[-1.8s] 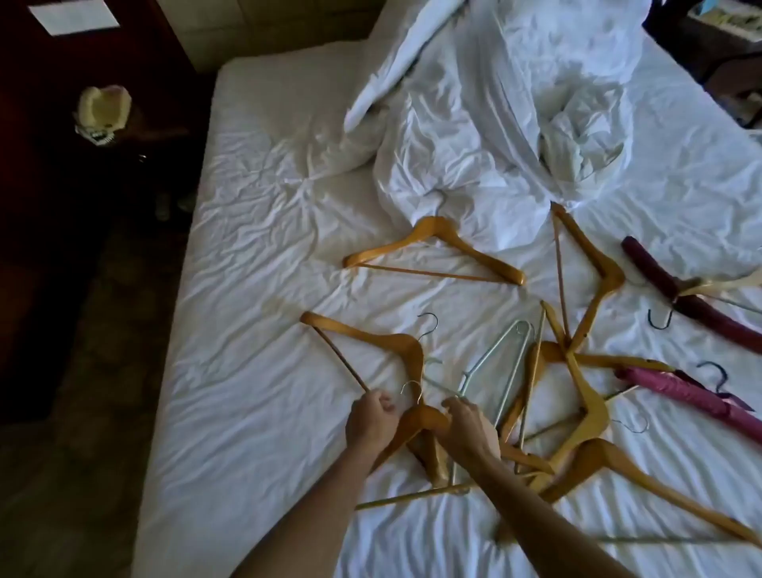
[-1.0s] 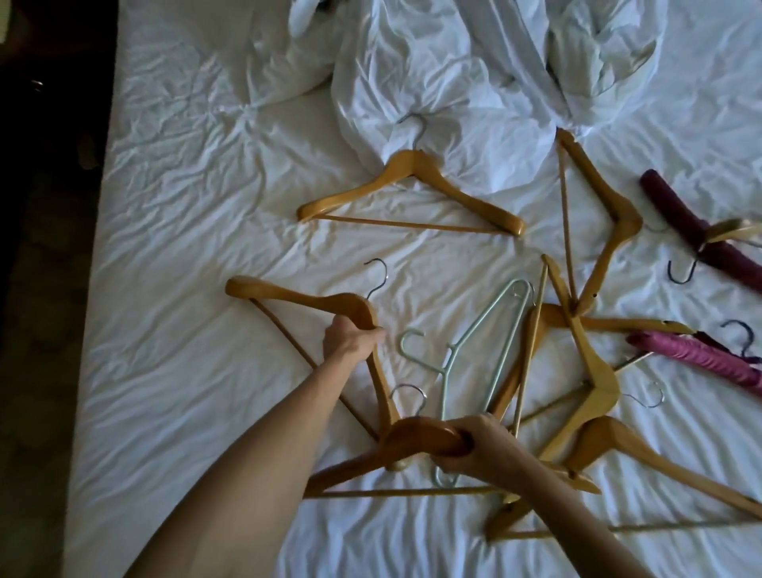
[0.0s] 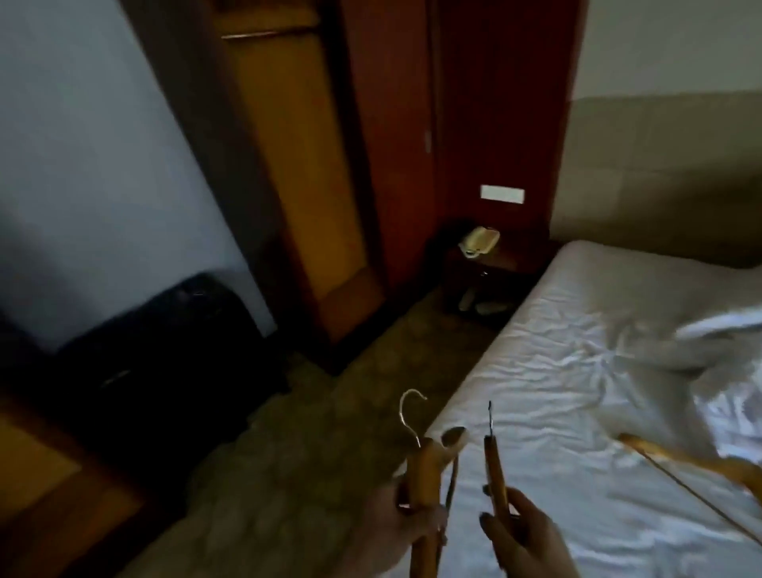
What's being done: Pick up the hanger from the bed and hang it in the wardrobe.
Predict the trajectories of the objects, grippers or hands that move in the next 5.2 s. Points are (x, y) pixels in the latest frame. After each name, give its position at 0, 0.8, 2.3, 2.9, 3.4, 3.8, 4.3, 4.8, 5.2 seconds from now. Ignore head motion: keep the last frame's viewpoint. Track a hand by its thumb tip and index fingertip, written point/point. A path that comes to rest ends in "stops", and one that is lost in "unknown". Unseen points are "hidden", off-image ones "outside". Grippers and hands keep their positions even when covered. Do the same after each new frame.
wide-shouldered wooden hanger: (425, 495) outside outside outside outside outside outside hidden hidden
brown wooden hanger: (498, 495) outside outside outside outside outside outside hidden hidden
left hand: (455, 513)/(433, 489) outside outside outside outside outside outside outside outside
right hand: (476, 514)/(478, 494) outside outside outside outside outside outside outside outside

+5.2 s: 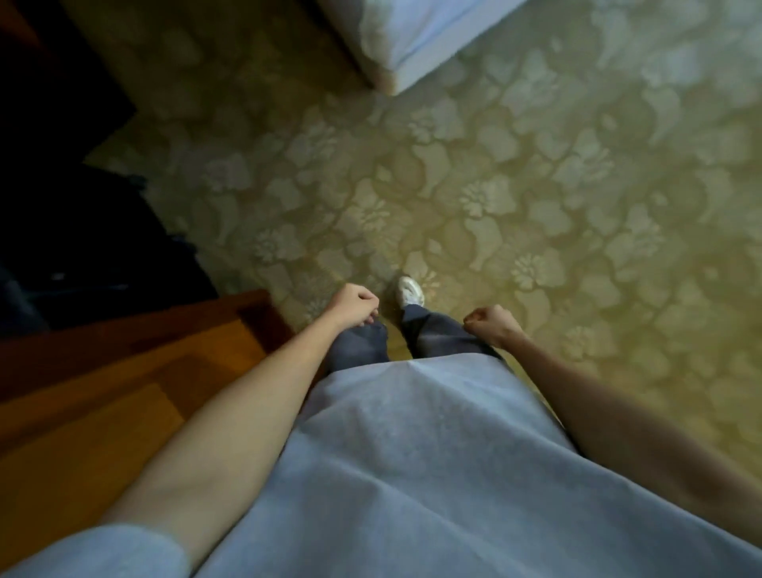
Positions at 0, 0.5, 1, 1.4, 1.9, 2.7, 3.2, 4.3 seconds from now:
left hand: (372, 305)/(377, 311) (382, 198)/(391, 200) outside outside outside outside outside outside
right hand: (469, 329)/(468, 336) (503, 209)/(499, 216) outside outside outside outside outside outside

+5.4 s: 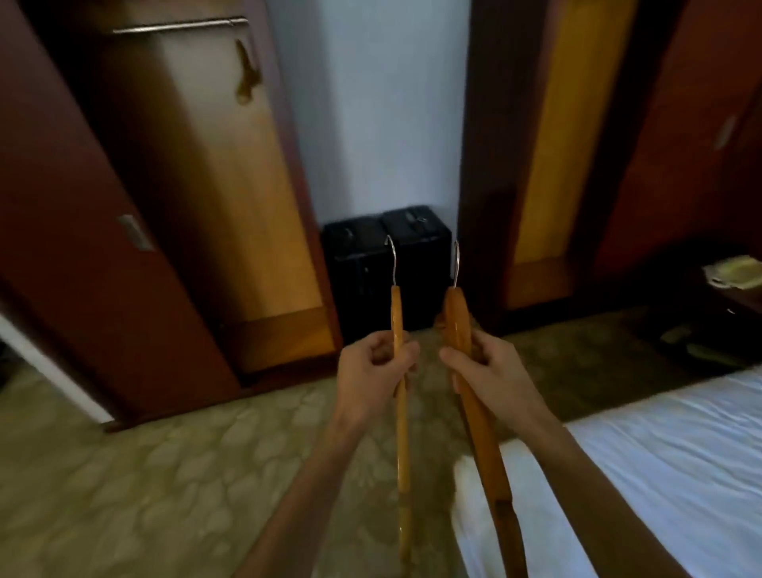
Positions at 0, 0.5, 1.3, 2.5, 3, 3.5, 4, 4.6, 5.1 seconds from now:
slim light wooden hanger: (400, 399) (189, 246) (165, 120) (208, 68) (214, 70) (220, 73) (214, 75) hidden hidden
orange-brown wooden hanger: (476, 405) (252, 253) (204, 127) hidden hidden (240, 71) (221, 71) hidden hidden
left hand: (413, 345)/(412, 345) (198, 206)/(206, 216) (172, 97)/(179, 106) (218, 46)/(222, 55) (226, 50)/(231, 61) (233, 56)/(238, 65) (237, 124)/(240, 125) (267, 268)/(266, 272) (265, 325)/(259, 323)
right hand: (440, 352)/(443, 355) (218, 208)/(220, 215) (182, 101)/(184, 111) unknown

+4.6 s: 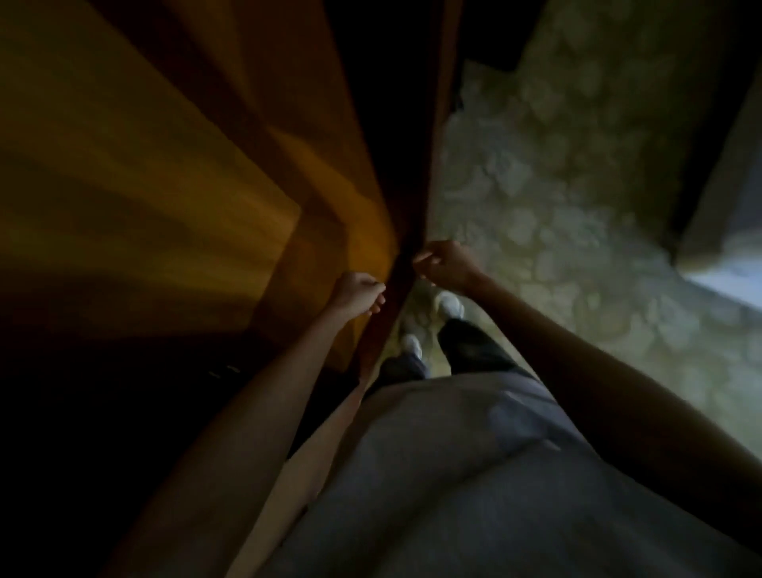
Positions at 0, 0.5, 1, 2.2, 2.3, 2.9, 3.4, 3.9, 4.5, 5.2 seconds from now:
left hand: (379, 288)/(382, 296) (500, 356)/(497, 365) (641, 328)/(646, 339) outside outside outside outside outside outside outside
right hand: (423, 267)/(415, 268) (564, 470)/(552, 471) (681, 469)/(663, 468) outside outside outside outside outside outside outside

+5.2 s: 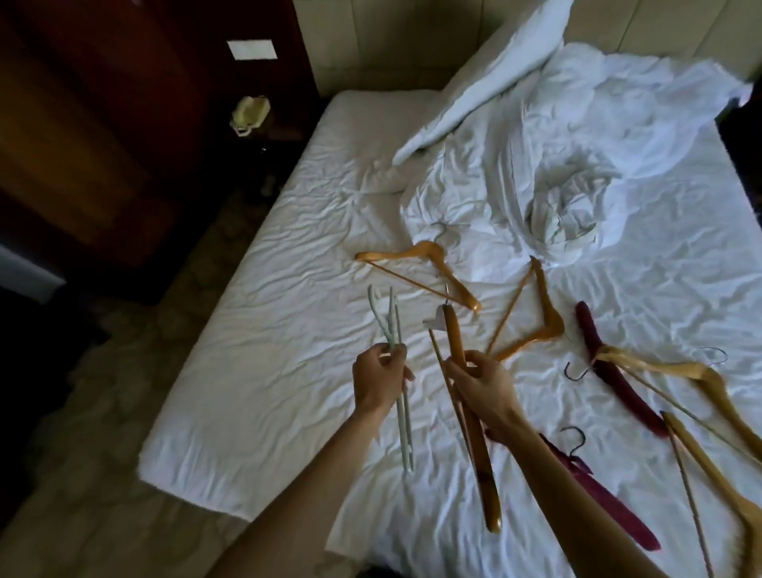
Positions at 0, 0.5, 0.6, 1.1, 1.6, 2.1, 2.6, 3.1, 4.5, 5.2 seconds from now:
mint green plastic hanger: (398, 369) (136, 455) outside hidden hidden hidden hidden hidden hidden hidden
notched glossy wooden hanger: (467, 399) (218, 430) (101, 466) outside hidden hidden hidden hidden outside outside
left hand: (401, 346)/(406, 359) (91, 425)/(113, 430) outside unknown
right hand: (446, 361)/(447, 363) (120, 412)/(132, 409) outside unknown

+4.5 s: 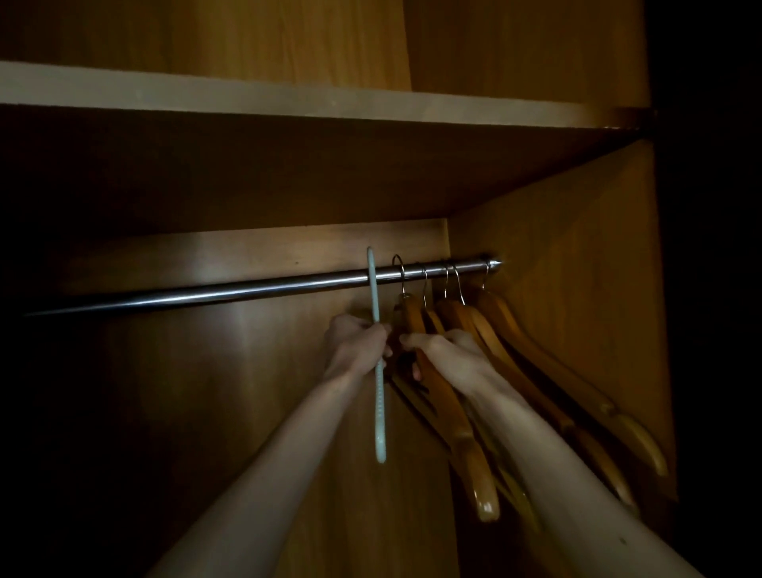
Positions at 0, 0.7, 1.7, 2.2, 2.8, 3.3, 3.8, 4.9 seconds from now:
mint green plastic hanger: (377, 355) (392, 374) hidden hidden hidden hidden hidden hidden
notched glossy wooden hanger: (441, 393) (432, 424) hidden hidden hidden hidden hidden hidden
left hand: (384, 320)/(391, 335) (378, 350)/(391, 375) outside unknown
right hand: (404, 334)/(405, 362) (403, 372)/(400, 382) outside unknown

